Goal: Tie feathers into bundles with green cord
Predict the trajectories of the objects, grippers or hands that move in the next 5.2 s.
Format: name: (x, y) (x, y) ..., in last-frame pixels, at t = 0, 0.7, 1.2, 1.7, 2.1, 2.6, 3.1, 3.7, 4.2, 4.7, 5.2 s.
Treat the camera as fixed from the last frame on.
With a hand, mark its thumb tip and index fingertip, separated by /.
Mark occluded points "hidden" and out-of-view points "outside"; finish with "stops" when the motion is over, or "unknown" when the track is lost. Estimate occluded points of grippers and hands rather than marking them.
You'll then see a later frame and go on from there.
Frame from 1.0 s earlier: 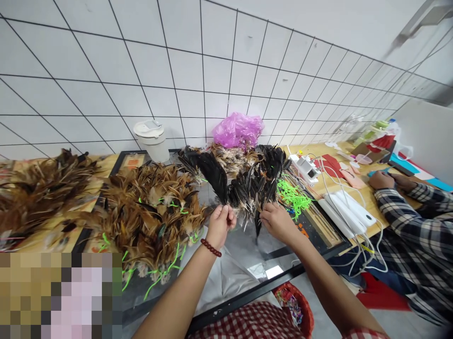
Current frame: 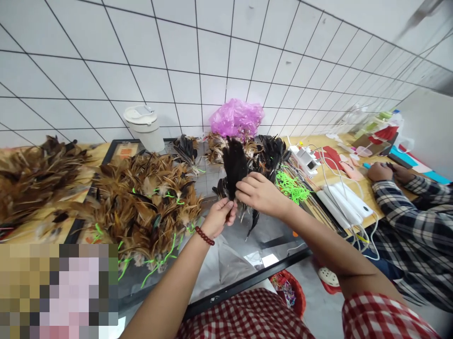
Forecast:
bunch of black feathers: (234, 168) (227, 169) (237, 168) (221, 169) (223, 170) (233, 167) (242, 171) (221, 171) (248, 176) (245, 177) (222, 173)
left hand: (237, 201)/(235, 207) (235, 199)/(235, 204) (237, 202)/(235, 207) (231, 198)/(231, 202) (232, 200)/(234, 204) (237, 201)/(235, 206) (239, 203)/(236, 209) (232, 199)/(232, 203) (243, 212)/(241, 218) (247, 208)/(244, 213) (237, 201)/(236, 207)
right hand: (241, 201)/(240, 201) (238, 205)/(240, 203) (251, 181)/(245, 181) (251, 189)/(243, 192) (253, 187)/(248, 191) (248, 186)/(239, 182) (236, 199)/(239, 204) (231, 209)/(235, 186) (240, 208)/(239, 213) (234, 202)/(242, 210) (231, 215)/(234, 186)

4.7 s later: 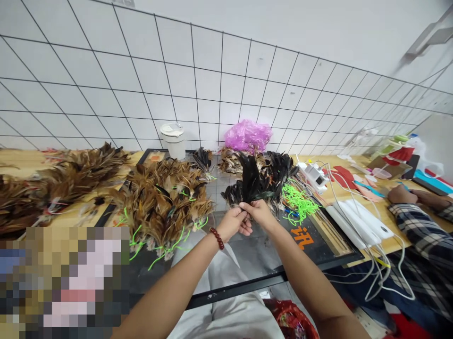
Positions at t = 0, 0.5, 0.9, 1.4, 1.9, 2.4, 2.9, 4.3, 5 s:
bunch of black feathers: (251, 181) (231, 176) (241, 175) (254, 181) (253, 181) (251, 186) (244, 181) (255, 187) (209, 168)
left hand: (251, 209)/(248, 215) (242, 201)/(241, 207) (244, 204)/(242, 210) (248, 208)/(249, 216) (248, 210)/(247, 216) (246, 209)/(246, 215) (245, 206)/(244, 212) (252, 210)/(250, 216) (225, 193)/(225, 200)
right hand: (239, 202)/(246, 213) (236, 215)/(241, 188) (243, 204)/(241, 204) (245, 204)/(247, 209) (241, 206)/(247, 209) (241, 203)/(247, 206) (248, 198)/(252, 192) (244, 208)/(246, 210) (260, 191)/(260, 192)

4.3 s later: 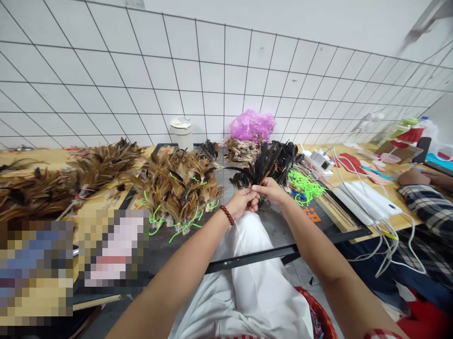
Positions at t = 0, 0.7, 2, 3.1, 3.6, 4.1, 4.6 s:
bunch of black feathers: (261, 169) (217, 154) (231, 155) (247, 162) (256, 163) (218, 154) (220, 155)
broad black feather: hidden hidden (278, 152) (253, 159) hidden hidden hidden
left hand: (259, 190)/(257, 196) (232, 177)/(233, 183) (242, 179)/(242, 185) (249, 185)/(248, 189) (255, 187)/(254, 192) (235, 176)/(236, 182) (235, 178)/(237, 183)
right hand: (251, 187)/(253, 191) (265, 174)/(266, 176) (272, 169)/(276, 173) (251, 185)/(252, 179) (254, 182)/(256, 186) (259, 188)/(264, 192) (258, 182)/(260, 187)

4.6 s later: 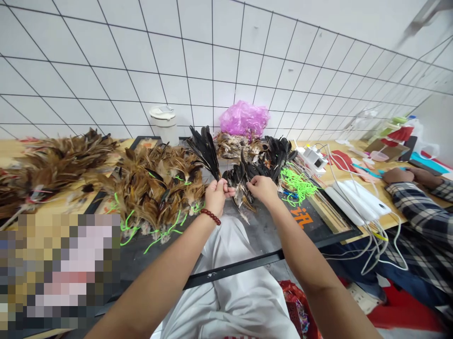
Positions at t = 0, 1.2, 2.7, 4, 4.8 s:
bunch of black feathers: (207, 153) (244, 162) (209, 149) (216, 150) (227, 152)
left hand: (225, 178)/(226, 184) (244, 189)/(243, 194) (227, 178)/(227, 185) (230, 179)/(229, 188) (235, 182)/(234, 189)
right hand: (249, 182)/(252, 187) (243, 181)/(247, 183) (265, 177)/(264, 179) (276, 174)/(279, 179) (254, 174)/(256, 177)

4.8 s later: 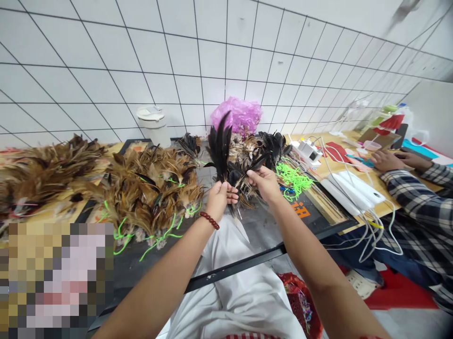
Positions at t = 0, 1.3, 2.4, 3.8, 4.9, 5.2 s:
bunch of black feathers: (219, 151) (202, 150) (203, 151) (195, 152) stops
left hand: (229, 181)/(230, 188) (218, 176)/(219, 186) (220, 177)/(220, 186) (215, 177)/(217, 186) stops
right hand: (248, 172)/(250, 174) (242, 181)/(245, 185) (264, 176)/(266, 177) (258, 177)/(258, 179) (259, 172)/(259, 172) (248, 183)/(250, 184)

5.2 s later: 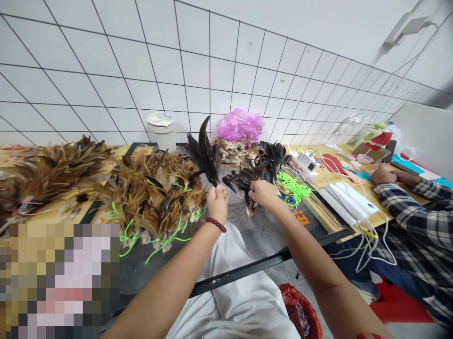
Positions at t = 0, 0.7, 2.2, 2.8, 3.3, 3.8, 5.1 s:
bunch of black feathers: (207, 157) (205, 157) (203, 158) (221, 159) (242, 166) (249, 168) (264, 213)
left hand: (222, 182)/(223, 191) (222, 183)/(223, 191) (220, 184)/(222, 191) (237, 186)/(236, 191) (244, 191)/(242, 198) (250, 197)/(248, 203) (256, 151)/(257, 152)
right hand: (251, 190)/(253, 191) (250, 209)/(253, 211) (263, 162)/(265, 153) (239, 195)/(234, 197) (244, 187)/(243, 196) (246, 191)/(241, 197) (240, 166)/(251, 178)

